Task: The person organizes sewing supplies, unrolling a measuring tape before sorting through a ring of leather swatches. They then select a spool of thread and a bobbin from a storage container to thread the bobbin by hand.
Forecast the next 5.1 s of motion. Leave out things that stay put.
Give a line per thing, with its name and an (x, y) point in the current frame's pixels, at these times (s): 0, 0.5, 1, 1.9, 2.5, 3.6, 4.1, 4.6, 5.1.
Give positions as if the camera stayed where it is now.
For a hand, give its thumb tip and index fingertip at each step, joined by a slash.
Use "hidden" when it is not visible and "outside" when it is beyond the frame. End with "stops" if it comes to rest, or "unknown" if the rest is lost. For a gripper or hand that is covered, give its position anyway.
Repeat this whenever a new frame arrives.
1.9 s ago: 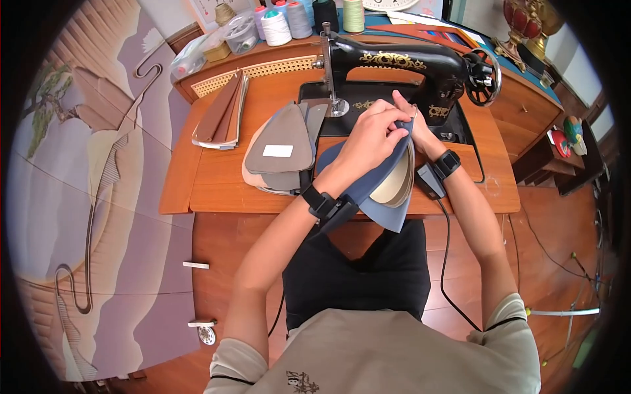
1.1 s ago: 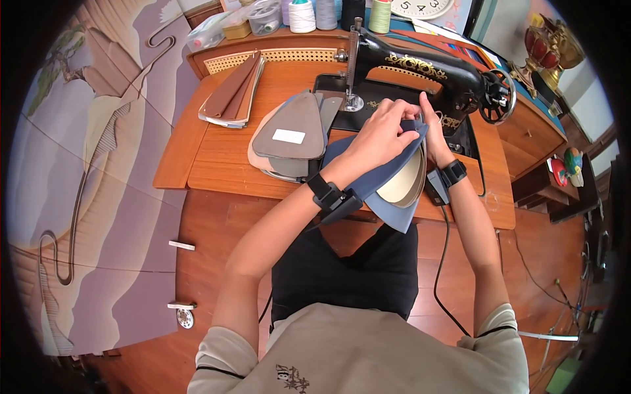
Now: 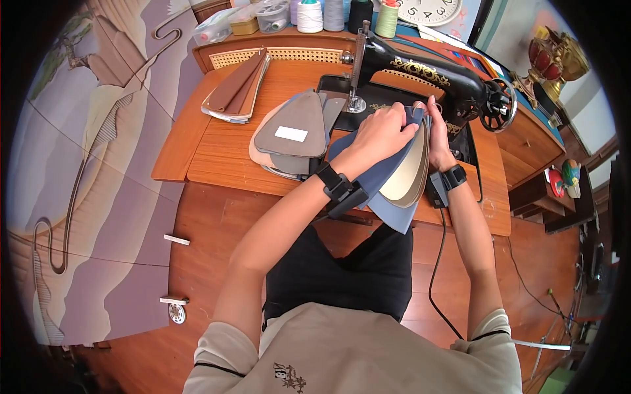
left hand: (413, 126)/(398, 125) (421, 126)/(409, 133) (426, 113)/(415, 135) (413, 93)/(404, 108) (409, 95)/(402, 112) (398, 105)/(399, 113) (398, 108)/(398, 115) (401, 113)/(397, 115) (373, 91)/(366, 85)
right hand: (433, 95)/(419, 114) (436, 95)/(409, 111) (438, 96)/(411, 118) (422, 120)/(396, 116) (415, 123)/(390, 117) (420, 106)/(401, 101) (411, 122)/(397, 118) (413, 123)/(401, 113) (418, 128)/(408, 120)

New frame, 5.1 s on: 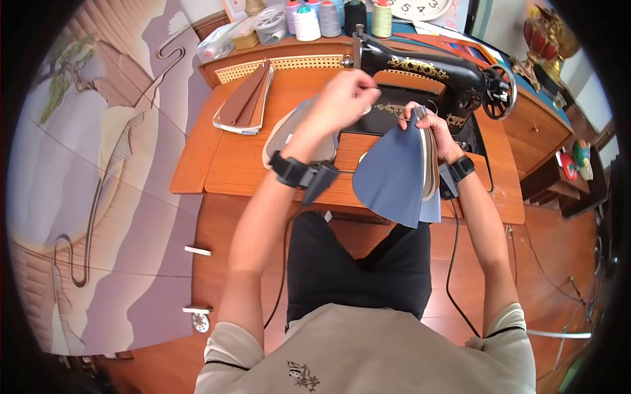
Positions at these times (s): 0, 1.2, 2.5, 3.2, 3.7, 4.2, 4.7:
ring of leather swatches: (399, 173) (405, 171) (407, 171) (406, 171) (406, 176) (419, 188) (417, 189)
bunch of brown and blue leather swatches: (290, 130) (309, 135) (301, 128) (290, 118) (374, 139) (397, 146) (390, 151)
left hand: (372, 92)/(365, 88) (331, 112)/(310, 112) (320, 121)/(303, 104) (285, 105)/(292, 97) (371, 104)/(384, 99) (390, 118)/(396, 113) (389, 117)/(392, 107)

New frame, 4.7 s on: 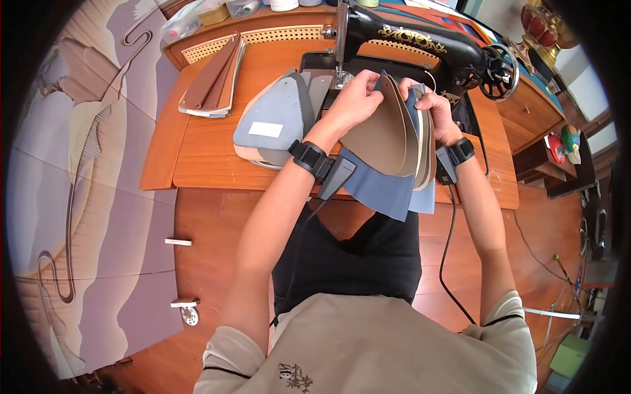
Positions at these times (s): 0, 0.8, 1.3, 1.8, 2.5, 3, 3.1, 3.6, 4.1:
left hand: (379, 93)/(381, 82) (388, 92)/(393, 83) (387, 86)/(395, 82) (386, 86)/(392, 82) (385, 88)/(395, 88) (388, 87)/(397, 88) (388, 87)/(397, 88) (391, 95)/(395, 91) (382, 79)/(398, 87)
right hand: (421, 105)/(406, 97) (423, 105)/(407, 96) (424, 107)/(408, 98) (426, 111)/(411, 103) (431, 117)/(415, 109) (431, 118)/(414, 111) (431, 118)/(414, 111) (427, 112)/(411, 104) (424, 117)/(409, 110)

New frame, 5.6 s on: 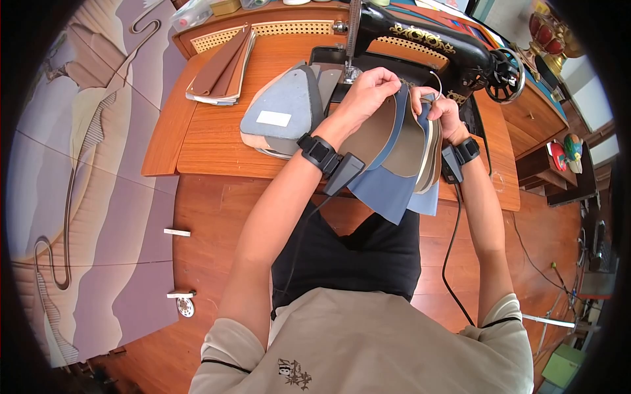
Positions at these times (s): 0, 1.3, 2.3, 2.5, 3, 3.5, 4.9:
ring of leather swatches: (416, 175) (417, 172) (417, 172) (417, 172) (418, 171) (416, 172) (410, 155)
bunch of brown and blue leather swatches: (385, 136) (387, 135) (386, 135) (386, 134) (387, 133) (389, 136) (402, 141)
left hand: (399, 83)/(400, 86) (393, 91)/(393, 94) (407, 94)/(401, 90) (404, 92)/(400, 89) (404, 87)/(401, 83) (412, 99)/(403, 80) (423, 111)/(406, 94)
right hand: (437, 118)/(421, 112) (430, 106)/(414, 95) (431, 105)/(414, 90) (430, 103)/(407, 78) (425, 88)/(401, 77) (417, 79)/(408, 92) (438, 68)/(418, 91)

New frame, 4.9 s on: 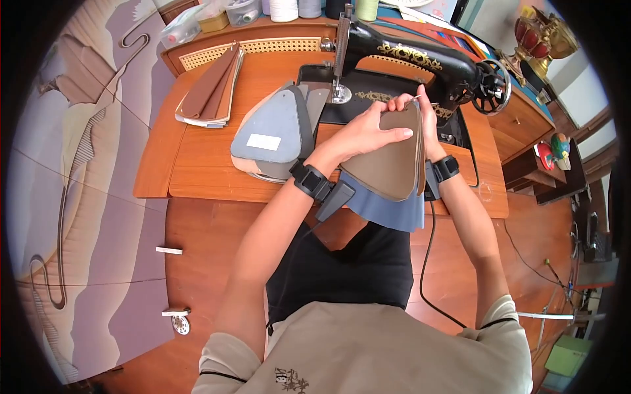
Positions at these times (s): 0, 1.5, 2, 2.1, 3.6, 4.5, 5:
ring of leather swatches: (396, 172) (383, 166) (384, 168) (384, 167) (373, 166) (386, 173) (381, 174)
bunch of brown and blue leather swatches: (388, 160) (367, 152) (369, 156) (368, 155) (361, 153) hidden hidden
light blue leather swatch: (269, 130) (269, 130) (269, 130) (269, 130) (314, 98) (365, 148) (360, 147)
left hand: (409, 131)/(392, 112) (378, 84)/(377, 91) (387, 97)/(385, 103) (388, 95)/(387, 101) (299, 84)/(303, 84) (383, 102)/(378, 110) (380, 96)/(375, 107)
right hand: (423, 84)/(403, 109) (393, 76)/(380, 93) (400, 71)/(384, 100) (403, 71)/(386, 98) (412, 75)/(393, 105) (402, 73)/(388, 102) (398, 74)/(379, 97)

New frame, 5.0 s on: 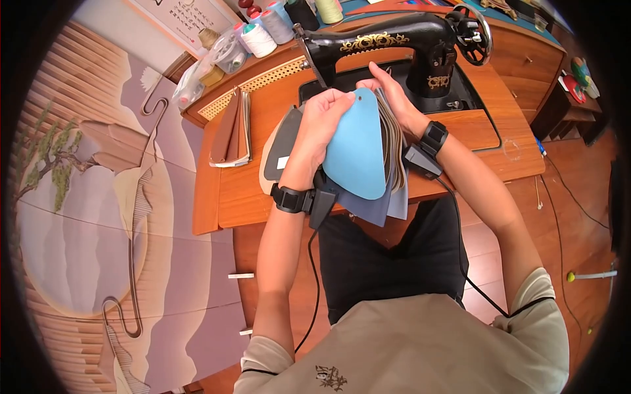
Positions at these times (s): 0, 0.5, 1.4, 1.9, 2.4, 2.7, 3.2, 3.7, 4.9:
ring of leather swatches: (390, 165) (391, 166) (390, 165) (390, 164) (391, 162) (391, 161) (392, 162) (393, 184) (395, 171)
light blue leather swatch: (356, 148) (355, 147) (361, 162) (362, 162) (362, 161) (362, 160) (362, 161) (376, 195) (360, 189)
dark gray leather swatch: (282, 146) (282, 146) (282, 146) (302, 156) (304, 155) (304, 155) (299, 152) (348, 151) (357, 142)
left hand: (353, 95)/(354, 106) (356, 90)/(356, 102) (323, 113)/(315, 111) (305, 131)/(288, 113) (305, 122)/(301, 117) (312, 122)/(303, 119) (308, 116)/(293, 122) (328, 126)/(331, 91) (353, 93)/(354, 97)
right hand: (370, 64)/(361, 93) (370, 64)/(355, 90) (372, 61)/(373, 100) (371, 62)/(373, 100) (372, 62)/(372, 99) (370, 62)/(372, 100) (372, 63)/(373, 101) (370, 62)/(372, 100) (369, 64)/(356, 90)

